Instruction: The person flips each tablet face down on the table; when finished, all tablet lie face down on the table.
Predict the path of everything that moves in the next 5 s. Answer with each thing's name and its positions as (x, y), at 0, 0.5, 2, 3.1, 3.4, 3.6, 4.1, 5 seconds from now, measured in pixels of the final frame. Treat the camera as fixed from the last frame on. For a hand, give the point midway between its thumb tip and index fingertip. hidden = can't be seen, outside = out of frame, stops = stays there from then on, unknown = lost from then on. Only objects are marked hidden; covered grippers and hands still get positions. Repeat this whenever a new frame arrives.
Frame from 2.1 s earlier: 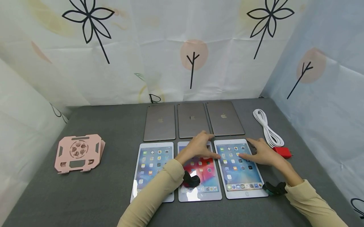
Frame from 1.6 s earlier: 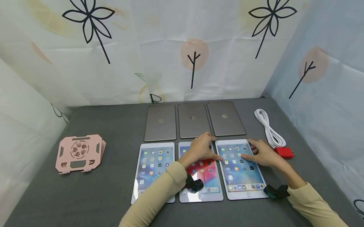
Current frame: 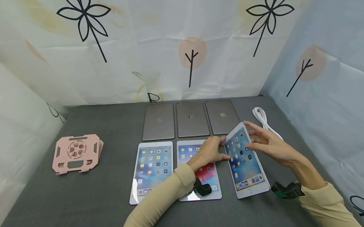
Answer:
gold tablet with white front: (245, 161) (239, 160) (232, 164) (241, 164) stops
left hand: (230, 148) (231, 140) (219, 143) (224, 147) (224, 148) (224, 148) (224, 149) (189, 147)
right hand: (246, 133) (237, 134) (237, 143) (244, 143) (244, 144) (244, 144) (238, 146) (207, 148)

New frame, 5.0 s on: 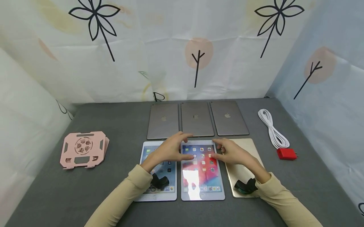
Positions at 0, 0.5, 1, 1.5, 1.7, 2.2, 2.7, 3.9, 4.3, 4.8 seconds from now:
gold tablet with white front and red wallpaper: (202, 170) (202, 170) (202, 169) (202, 167) (203, 166) (208, 164) (214, 162) (204, 159) (199, 163) (200, 164)
left hand: (193, 147) (183, 152) (184, 152) (185, 152) (186, 152) (194, 152) (204, 151) (201, 131) (191, 135) (187, 140)
right hand: (211, 149) (211, 150) (211, 148) (215, 141) (215, 139) (217, 134) (216, 129) (205, 142) (206, 145) (211, 143)

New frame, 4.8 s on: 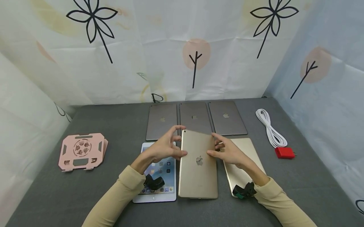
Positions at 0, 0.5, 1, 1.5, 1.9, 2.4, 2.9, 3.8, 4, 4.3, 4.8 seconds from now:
left hand: (185, 141) (185, 144) (186, 147) (186, 149) (187, 150) (186, 150) (171, 148) (146, 154) (144, 156) (144, 156) (144, 153)
right hand: (209, 143) (211, 142) (210, 144) (210, 146) (210, 147) (206, 146) (189, 144) (173, 150) stops

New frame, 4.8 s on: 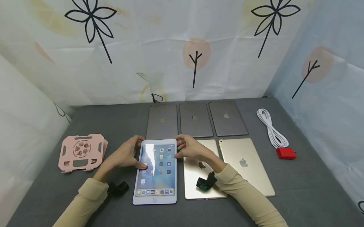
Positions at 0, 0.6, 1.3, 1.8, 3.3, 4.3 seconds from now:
gold tablet with white front: (156, 171) (165, 168) (175, 165) (180, 164) (162, 165) (160, 168)
left hand: (144, 153) (153, 152) (166, 152) (173, 151) (155, 136) (148, 149)
right hand: (173, 149) (178, 141) (184, 135) (184, 133) (167, 145) (172, 147)

